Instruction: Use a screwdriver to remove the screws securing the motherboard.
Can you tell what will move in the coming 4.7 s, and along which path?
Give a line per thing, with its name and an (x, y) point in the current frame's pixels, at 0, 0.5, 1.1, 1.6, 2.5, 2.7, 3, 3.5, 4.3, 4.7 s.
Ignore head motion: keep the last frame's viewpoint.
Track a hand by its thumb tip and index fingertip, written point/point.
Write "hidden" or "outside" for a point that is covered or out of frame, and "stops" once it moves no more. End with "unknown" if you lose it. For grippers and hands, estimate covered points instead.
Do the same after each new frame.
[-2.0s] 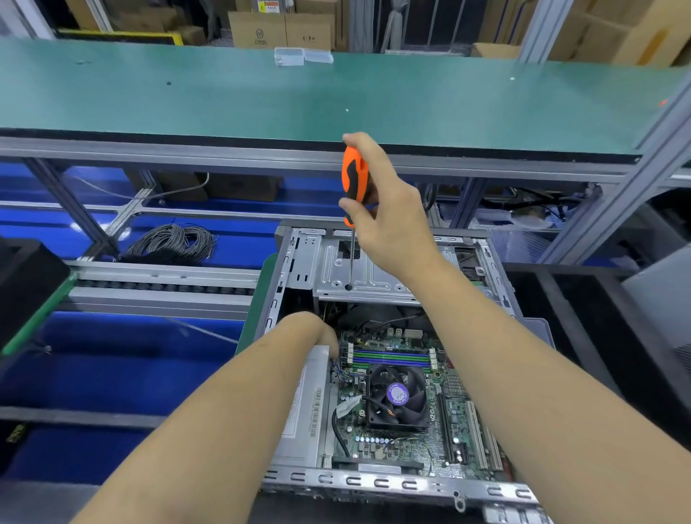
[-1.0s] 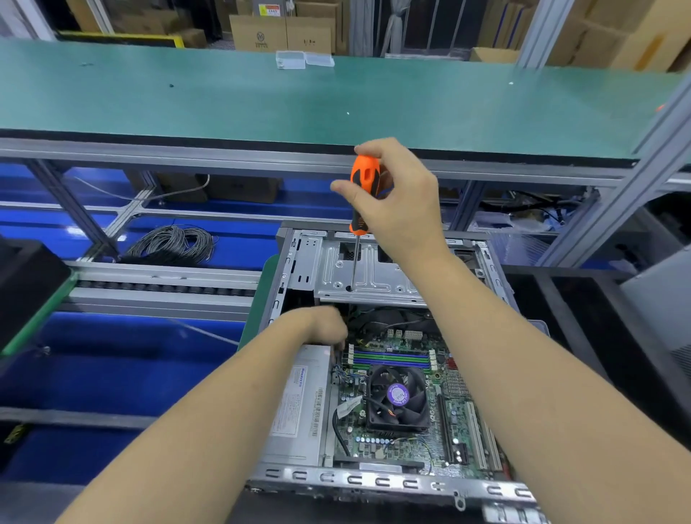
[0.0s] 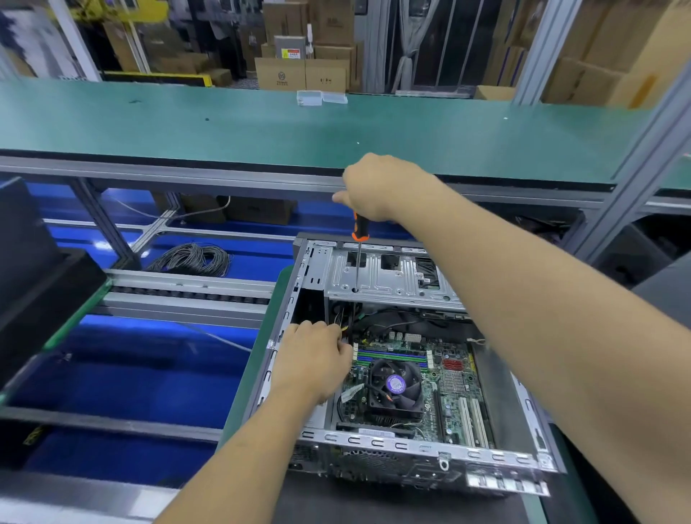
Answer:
left hand: (341, 338)/(334, 354) (339, 338)/(332, 356) (339, 339)/(332, 354) (340, 338)/(332, 355) (341, 339)/(333, 355) (341, 339)/(333, 356) (340, 338)/(333, 354) (341, 338)/(334, 353) (343, 337)/(335, 355) (388, 338)/(382, 342)
right hand: (339, 197)/(369, 202) (346, 203)/(375, 204) (345, 207)/(367, 197) (355, 208)/(351, 203) (354, 201)/(361, 205) (344, 193)/(362, 193) (341, 198)/(368, 194) (351, 207)/(355, 202) (348, 204)/(344, 199) (348, 205)/(336, 194)

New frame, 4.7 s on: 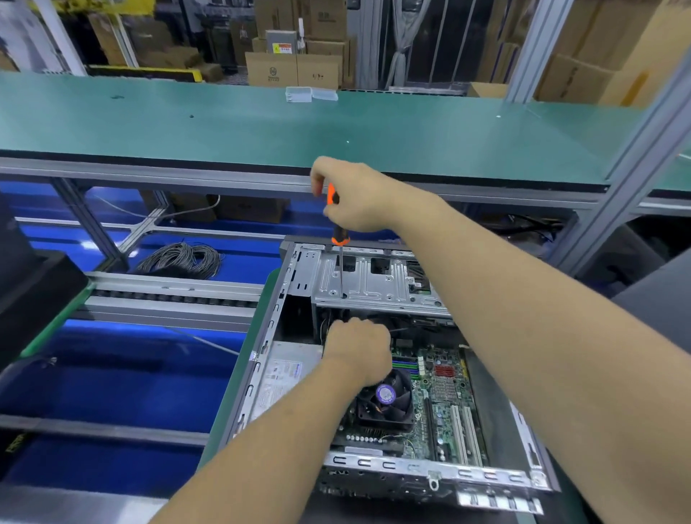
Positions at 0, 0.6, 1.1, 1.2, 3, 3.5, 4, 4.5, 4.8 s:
orange and black screwdriver: (340, 234) (344, 230) (343, 229) (344, 225) (358, 238) (354, 233) stops
left hand: (378, 346)/(372, 350) (339, 323)/(346, 330) (327, 338)/(325, 347) (321, 337)/(318, 345) (324, 353)/(319, 349) (329, 368)/(332, 363) stops
right hand: (334, 209)/(322, 198) (329, 212)/(326, 173) (332, 206)/(326, 164) (334, 200)/(329, 156) (349, 215)/(351, 190) (346, 207)/(346, 174) (337, 209)/(338, 178) stops

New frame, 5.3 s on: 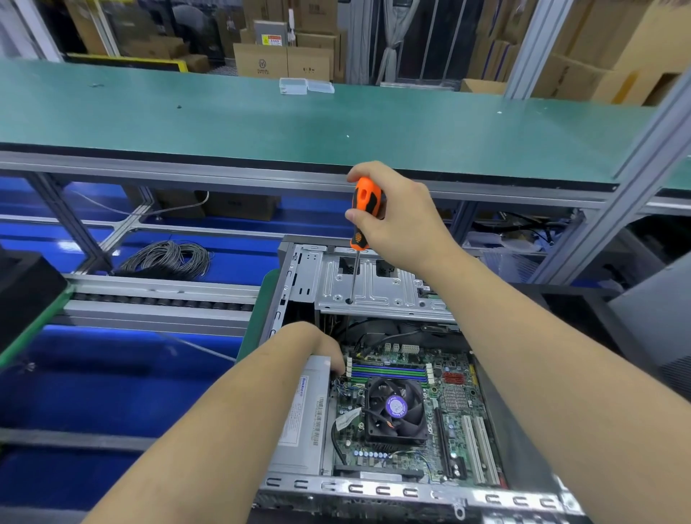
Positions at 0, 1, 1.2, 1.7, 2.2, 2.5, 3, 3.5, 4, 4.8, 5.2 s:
right hand: (348, 214)/(347, 183) (335, 198)/(362, 190) (343, 207)/(341, 198) (345, 226)/(346, 187) (350, 224)/(347, 188) (358, 220)/(358, 184) (327, 207)/(351, 193) (339, 204)/(351, 191) (339, 196)/(348, 179) (339, 193)/(347, 177) (343, 192)/(351, 175)

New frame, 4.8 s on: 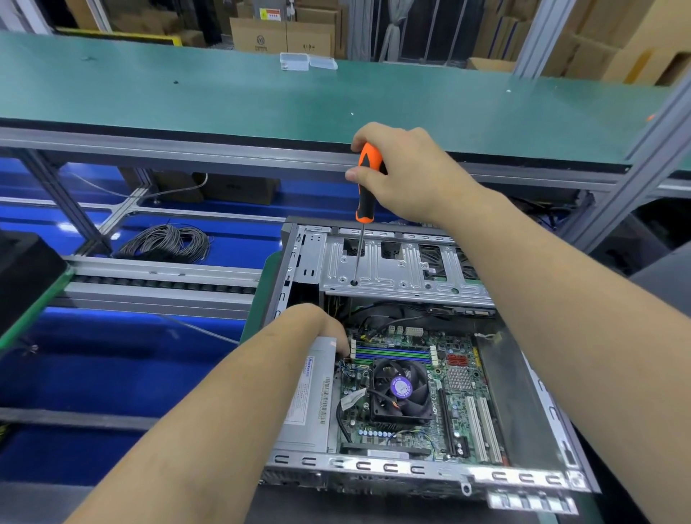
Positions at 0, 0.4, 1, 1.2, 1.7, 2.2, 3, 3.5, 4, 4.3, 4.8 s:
orange and black screwdriver: (365, 212) (368, 211) (366, 213) (366, 215) (369, 215) (363, 218) (373, 226) (369, 214) (408, 99) (419, 186) (400, 249)
right hand: (347, 169)/(355, 153) (351, 168)/(360, 150) (347, 170)/(355, 151) (351, 173)/(355, 155) (348, 168)/(373, 181) (351, 196)/(353, 191) (359, 200)/(371, 195) (355, 190)/(363, 178) (404, 8)/(429, 32) (412, 136)/(435, 107) (392, 226)/(410, 199)

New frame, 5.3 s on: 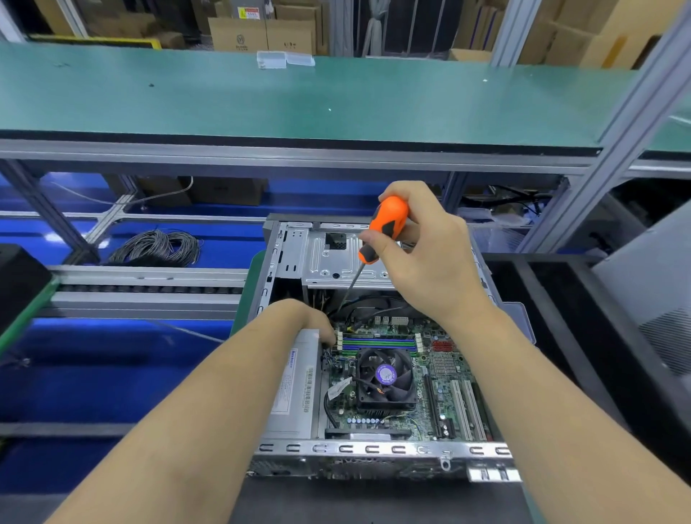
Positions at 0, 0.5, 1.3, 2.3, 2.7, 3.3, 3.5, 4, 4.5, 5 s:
orange and black screwdriver: (369, 252) (388, 241) (519, 220) outside (687, 149) (444, 208) (440, 229) (476, 230) (484, 244) (478, 246)
left hand: (328, 346)/(323, 336) (327, 339)/(319, 340) (372, 328)/(365, 321) (544, 333)/(540, 310) (380, 280)/(380, 266) (308, 308)/(303, 326) (307, 307)/(300, 329) stops
right hand: (362, 231)/(381, 204) (384, 218)/(404, 188) (538, 175)/(578, 150) outside outside (451, 156)/(476, 119) (430, 193)/(451, 153) (470, 186)/(490, 148) (476, 202)/(496, 166) (471, 203)/(490, 169)

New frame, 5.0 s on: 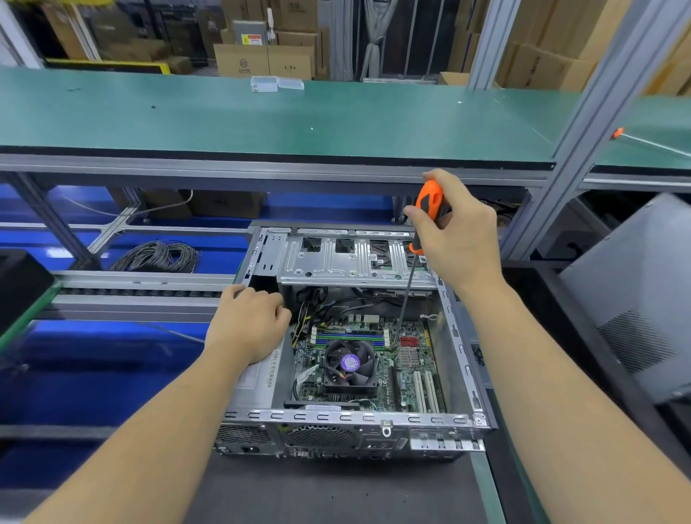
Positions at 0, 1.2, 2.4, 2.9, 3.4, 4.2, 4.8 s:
left hand: (277, 304)/(270, 325) (279, 305)/(274, 322) (397, 332)/(396, 341) (396, 332)/(394, 341) (356, 311)/(357, 305) (310, 316)/(304, 322) (308, 315)/(302, 322)
right hand: (409, 207)/(424, 179) (413, 206)/(428, 179) (409, 222)/(426, 174) (408, 210)/(426, 186) (388, 208)/(416, 208) (394, 233)/(409, 218) (385, 226)/(414, 226)

